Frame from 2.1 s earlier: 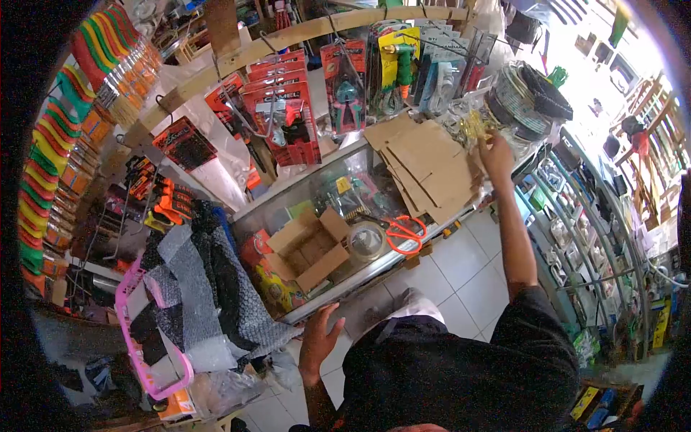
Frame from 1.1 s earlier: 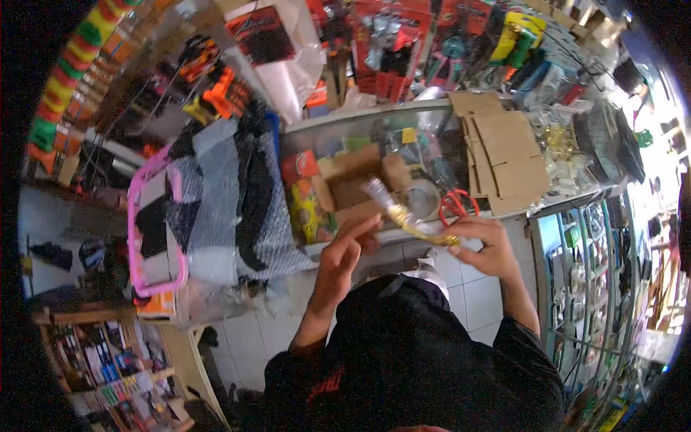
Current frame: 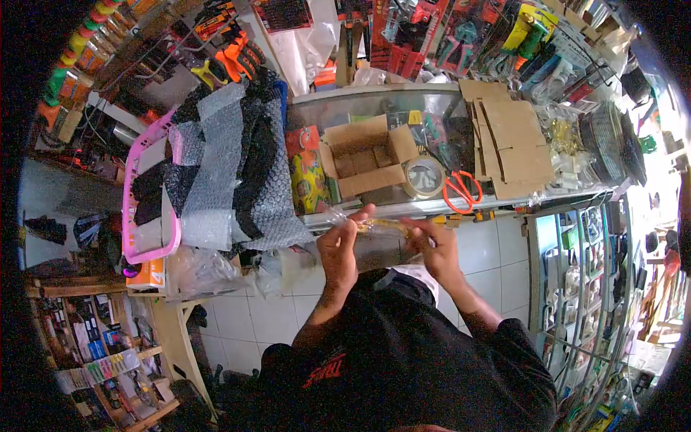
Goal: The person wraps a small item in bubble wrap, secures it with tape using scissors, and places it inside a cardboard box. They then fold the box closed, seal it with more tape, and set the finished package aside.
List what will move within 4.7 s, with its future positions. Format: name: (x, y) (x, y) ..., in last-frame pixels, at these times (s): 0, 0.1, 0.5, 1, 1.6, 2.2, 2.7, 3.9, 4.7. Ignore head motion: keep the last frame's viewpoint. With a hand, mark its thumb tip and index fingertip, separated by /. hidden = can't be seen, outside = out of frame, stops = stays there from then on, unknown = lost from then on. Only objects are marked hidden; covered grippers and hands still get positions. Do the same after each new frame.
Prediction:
gold handle in clear plastic: (380, 226) (384, 233) (372, 233) (376, 240) (376, 232) (376, 225) (374, 234) (322, 233) (377, 132)
left hand: (351, 220)/(363, 216) (358, 225)/(370, 222) (336, 214)/(349, 210) (338, 215)/(353, 213) (343, 221)/(354, 215) (347, 220)/(358, 218) (342, 220)/(354, 217) (285, 229)/(302, 220) (378, 139)/(375, 132)
right hand: (410, 234)/(405, 216) (411, 230)/(400, 222) (400, 241)/(401, 226) (401, 248)/(403, 237) (402, 236)/(397, 242) (401, 235)/(403, 226) (398, 235)/(395, 231) (346, 232)/(343, 218) (382, 251)/(373, 255)

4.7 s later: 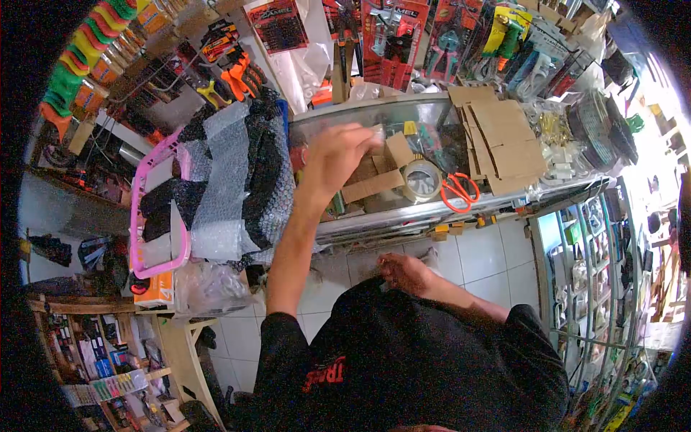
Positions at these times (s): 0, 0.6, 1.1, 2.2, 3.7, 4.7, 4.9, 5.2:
gold handle in clear plastic: (374, 136) (379, 160) hidden (359, 171) stops
roll of clear packing tape: (421, 180) (421, 180) (427, 180) (423, 239) (399, 253) (412, 276) (413, 281) (412, 300)
left hand: (375, 143)/(372, 138) (369, 158)/(372, 154) (385, 173)/(385, 159) (406, 241)/(417, 229) (387, 262)/(405, 224) (391, 249)/(405, 236) (392, 259)/(404, 245) (388, 255)/(407, 248)
right hand: (387, 255)/(378, 259) (432, 211)/(436, 198) (433, 202)/(437, 193) (435, 274)/(436, 253) (421, 292)/(426, 270) (415, 248)/(429, 238) (413, 247)/(425, 237) (408, 269)/(419, 254)

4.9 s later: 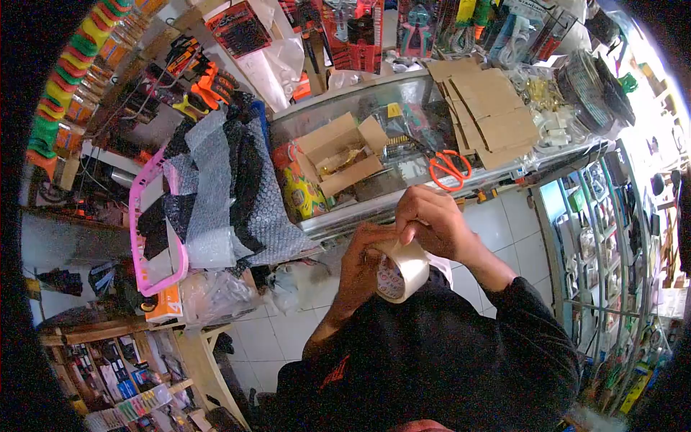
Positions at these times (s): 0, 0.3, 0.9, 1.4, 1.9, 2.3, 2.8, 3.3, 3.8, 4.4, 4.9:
roll of clear packing tape: (401, 271) (402, 290) (396, 285) (392, 290) (383, 281) (383, 280) (386, 276) (369, 251) (395, 273) (404, 270) (407, 275)
left hand: (375, 250)/(389, 233) (373, 246)/(395, 236) (376, 266)/(390, 259) (366, 267)/(376, 269) (371, 259)/(376, 265) (369, 256)/(376, 261) (381, 256)/(385, 257) (365, 232)/(368, 228) (380, 257)/(380, 253) (398, 249)/(394, 247) (401, 247)/(397, 249)
right hand: (395, 235)/(407, 224) (393, 259)/(404, 242) (390, 274)/(377, 255) (377, 273)/(368, 255) (470, 265)/(465, 272) (473, 275)/(471, 282) (472, 271)/(474, 276) (455, 233)/(460, 227) (387, 254)/(386, 244) (402, 246)/(403, 245) (411, 246)/(411, 242)

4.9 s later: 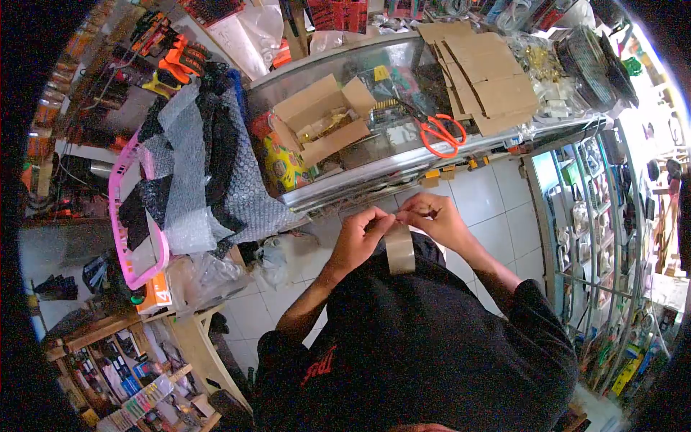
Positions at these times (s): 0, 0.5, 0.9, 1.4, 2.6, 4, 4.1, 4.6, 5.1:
roll of clear packing tape: (399, 249) (400, 250) (403, 252) (391, 262) (398, 265) (404, 274) stops
orange-handled scissors: (432, 125) (432, 125) (432, 125) (425, 124) (473, 234) (455, 248) (457, 247) (455, 250) (492, 208)
left hand: (391, 220)/(388, 221) (403, 217)/(398, 209) (406, 219)/(400, 216) (390, 228)/(389, 227) (404, 233)/(401, 228) (408, 245)/(405, 238) (408, 243)/(403, 238) (412, 245)/(408, 240) (406, 232)/(402, 227)
right hand: (403, 218)/(403, 213) (409, 216)/(409, 212) (413, 213)/(414, 212) (433, 134)/(434, 123) (482, 274)/(471, 229) (467, 274)/(453, 234) (467, 278)/(455, 234) (464, 282)/(452, 238) (496, 254)/(492, 200)

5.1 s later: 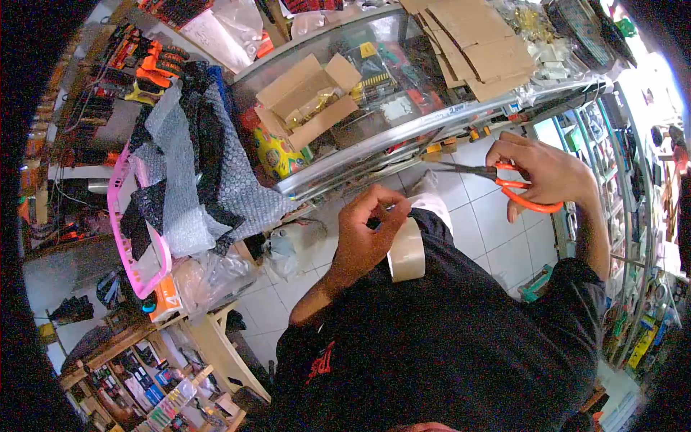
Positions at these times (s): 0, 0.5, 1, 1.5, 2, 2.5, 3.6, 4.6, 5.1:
roll of clear packing tape: (407, 252) (408, 236) (404, 236) (416, 229) (406, 163) (394, 107) stops
orange-handled scissors: (497, 176) (437, 113) (415, 101) (423, 97) stops
small cardboard box: (307, 103) (307, 103) (307, 103) (307, 103) (307, 103) (307, 103) (302, 88) (299, 115) (298, 115)
left hand: (405, 208)/(401, 203) (423, 254)/(404, 172) (407, 249)/(390, 172) (426, 240)/(418, 169) (432, 119)/(431, 84) (342, 129)/(281, 103) (323, 98)/(279, 61) (324, 134)/(315, 97) (327, 132)/(310, 91)
right hand: (505, 225)/(496, 167) (438, 121)/(446, 99) (420, 112)/(418, 91) (428, 157)/(423, 141) (500, 113)/(480, 93) (445, 121)/(456, 79) (343, 90)/(347, 51) (331, 118)/(345, 86) (372, 82)/(365, 75)

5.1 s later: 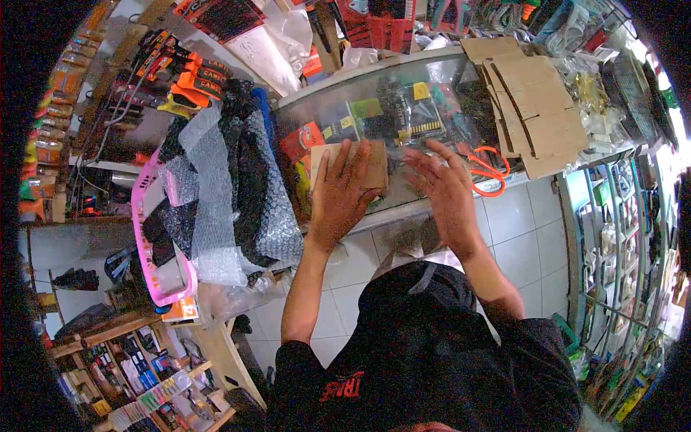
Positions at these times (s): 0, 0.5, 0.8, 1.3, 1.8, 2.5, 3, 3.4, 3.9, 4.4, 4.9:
small cardboard box: (350, 170) (349, 169) (350, 169) (350, 169) (349, 168) (350, 166) (352, 167) (355, 165) (357, 165) (361, 165) (367, 168)
left hand: (378, 193)/(367, 147) (377, 192)/(374, 151) (375, 191)/(379, 157) (372, 191)/(378, 161) (372, 191)/(379, 162) (376, 191)/(377, 162) (373, 189)/(374, 162) (374, 184)/(374, 154) (375, 184)/(377, 161) (384, 184)/(378, 160) (393, 188)/(384, 158)
right hand: (437, 158)/(427, 142) (421, 161)/(410, 149) (418, 161)/(409, 149) (392, 159)/(412, 142) (389, 160)/(408, 147) (386, 161)/(398, 153) (393, 182)/(393, 169) (378, 190)/(387, 173) (379, 192)/(388, 167) (386, 190)/(392, 163) (433, 247)/(431, 242)

